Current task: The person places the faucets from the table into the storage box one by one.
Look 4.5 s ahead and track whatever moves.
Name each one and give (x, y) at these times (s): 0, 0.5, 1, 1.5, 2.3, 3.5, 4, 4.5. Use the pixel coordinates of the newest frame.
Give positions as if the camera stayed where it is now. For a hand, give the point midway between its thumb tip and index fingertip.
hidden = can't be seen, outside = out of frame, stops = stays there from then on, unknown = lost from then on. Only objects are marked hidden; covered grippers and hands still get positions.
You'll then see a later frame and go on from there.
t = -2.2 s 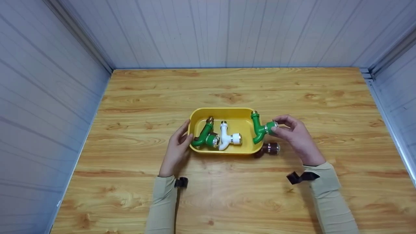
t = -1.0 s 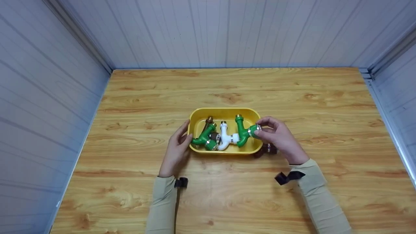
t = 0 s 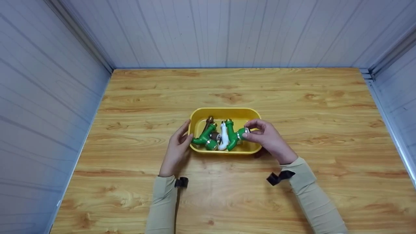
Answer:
right hand: (242, 130) (238, 130) (236, 130) (232, 131) (232, 130) (240, 122) (246, 121) (254, 122)

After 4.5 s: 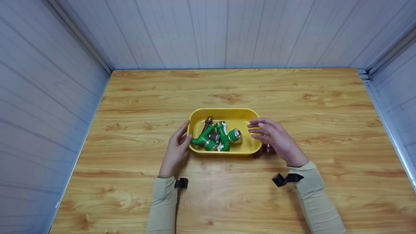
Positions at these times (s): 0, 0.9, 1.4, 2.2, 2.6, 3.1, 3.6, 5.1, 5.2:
right hand: (253, 122) (268, 125) (277, 127) (279, 131) (277, 133) (275, 137) (271, 141) stops

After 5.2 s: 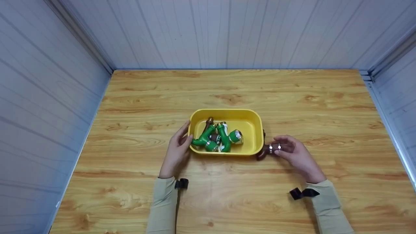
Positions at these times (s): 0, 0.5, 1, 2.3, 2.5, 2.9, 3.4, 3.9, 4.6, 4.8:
brown faucet: (267, 148) (267, 149) (267, 149) (271, 148) (271, 147) (273, 145) (275, 140) (269, 136) (258, 134) (255, 134)
right hand: (272, 145) (272, 145) (273, 146) (278, 145) (280, 145) (282, 143) (284, 139) (279, 134) (266, 130) (263, 130)

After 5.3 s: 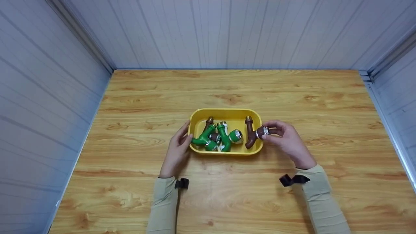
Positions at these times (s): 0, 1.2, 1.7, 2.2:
right hand: (260, 130) (252, 136) (251, 136) (257, 131)

